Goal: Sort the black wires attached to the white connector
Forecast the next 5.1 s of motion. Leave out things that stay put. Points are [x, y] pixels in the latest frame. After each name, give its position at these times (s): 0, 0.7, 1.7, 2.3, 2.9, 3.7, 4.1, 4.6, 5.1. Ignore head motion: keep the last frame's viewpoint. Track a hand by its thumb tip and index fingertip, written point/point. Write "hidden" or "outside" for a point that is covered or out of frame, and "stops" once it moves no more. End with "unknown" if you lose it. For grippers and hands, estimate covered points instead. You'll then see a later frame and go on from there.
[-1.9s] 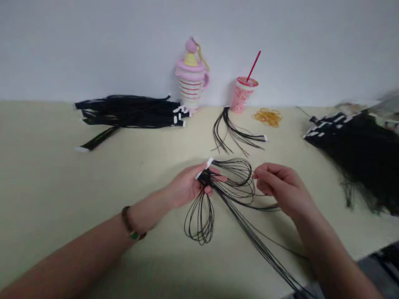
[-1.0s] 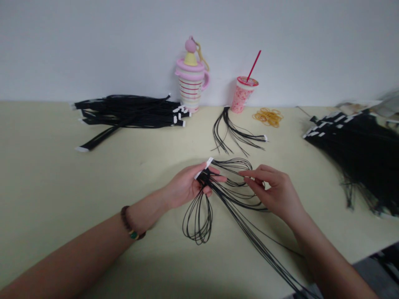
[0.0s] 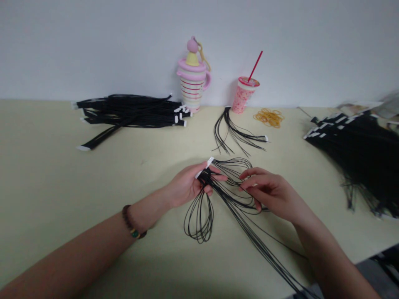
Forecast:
right hand: [247, 189]/[241, 192] [247, 192]/[242, 185] [234, 200]/[236, 198] [231, 192]/[232, 198] [251, 181]/[249, 186] [262, 187]/[261, 192] [259, 200]/[258, 206] [261, 184]/[249, 174] [251, 188]/[246, 184]

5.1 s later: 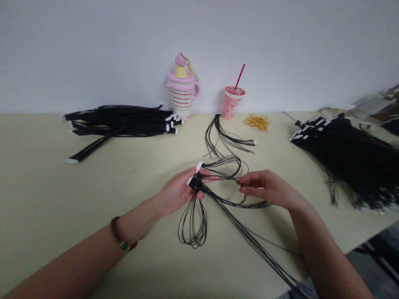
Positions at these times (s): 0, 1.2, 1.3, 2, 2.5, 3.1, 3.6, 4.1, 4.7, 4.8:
right hand: [240, 191]/[236, 188] [246, 170]/[249, 179] [246, 170]/[249, 180] [236, 179]/[234, 180] [239, 180]/[237, 180] [218, 197]/[212, 196] [223, 197]/[218, 199] [219, 198]/[216, 199] [224, 196]/[222, 197] [225, 195]/[223, 198]

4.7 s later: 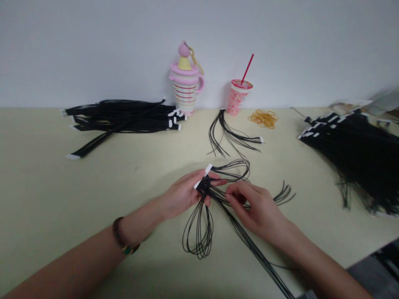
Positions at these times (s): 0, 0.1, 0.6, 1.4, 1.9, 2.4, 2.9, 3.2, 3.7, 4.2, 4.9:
black wire harness with white connectors: [208, 189] [207, 187] [204, 183] [201, 181] [204, 182] [204, 182] [205, 184] [201, 185] [200, 186] [203, 188] [204, 189]
left hand: [205, 172]/[218, 177] [204, 170]/[217, 176] [201, 167]/[214, 172] [197, 164]/[209, 170] [199, 165]/[212, 169] [202, 170]/[214, 171] [204, 169]/[214, 174] [201, 167]/[213, 175] [203, 168]/[212, 179] [206, 172]/[214, 183] [206, 172]/[217, 182]
right hand: [230, 198]/[228, 199] [232, 197]/[230, 199] [249, 187]/[259, 203] [245, 184]/[248, 189] [241, 184]/[239, 182] [210, 186]/[208, 188] [217, 186]/[212, 187] [295, 178]/[285, 185] [351, 141]/[348, 142] [212, 181]/[214, 185] [217, 179]/[218, 185]

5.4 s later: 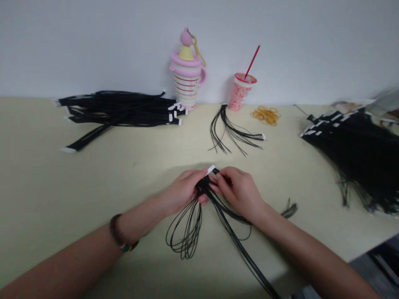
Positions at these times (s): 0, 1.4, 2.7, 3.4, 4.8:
left hand: [210, 170]/[218, 181] [202, 162]/[214, 171] [203, 162]/[217, 173] [203, 165]/[216, 173] [206, 164]/[213, 177]
right hand: [217, 177]/[218, 180] [243, 158]/[248, 167] [214, 188]/[210, 189] [220, 189]/[212, 183] [223, 182]/[224, 191]

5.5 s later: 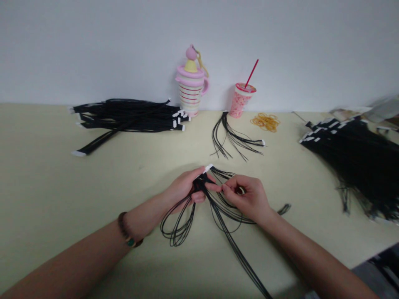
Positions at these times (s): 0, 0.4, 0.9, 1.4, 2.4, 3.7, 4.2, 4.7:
left hand: [207, 168]/[213, 179] [206, 168]/[213, 179] [206, 168]/[213, 180] [205, 169]/[213, 180] [205, 168]/[212, 178] [212, 174]/[216, 188] [211, 172]/[216, 186] [207, 172]/[213, 183]
right hand: [225, 188]/[226, 194] [226, 186]/[226, 193] [226, 186]/[226, 193] [224, 187]/[225, 193] [236, 175]/[231, 173] [233, 164]/[234, 161] [239, 164]/[236, 166] [226, 181]/[225, 186]

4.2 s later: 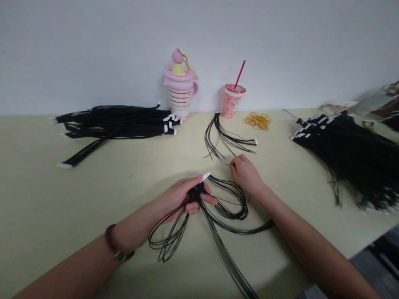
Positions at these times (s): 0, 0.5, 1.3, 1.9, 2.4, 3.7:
black wire harness with white connectors: [200, 194] [197, 193] [197, 195] [198, 196] [198, 197] [190, 181]
left hand: [204, 177]/[210, 190] [199, 176]/[206, 187] [201, 179]/[208, 191] [205, 179]/[210, 194] [202, 180]/[208, 194] [191, 165]/[196, 175]
right hand: [232, 165]/[230, 168] [218, 185]/[218, 190] [211, 190]/[211, 196] [212, 191]/[214, 198] [211, 191]/[213, 197] [223, 179]/[224, 184]

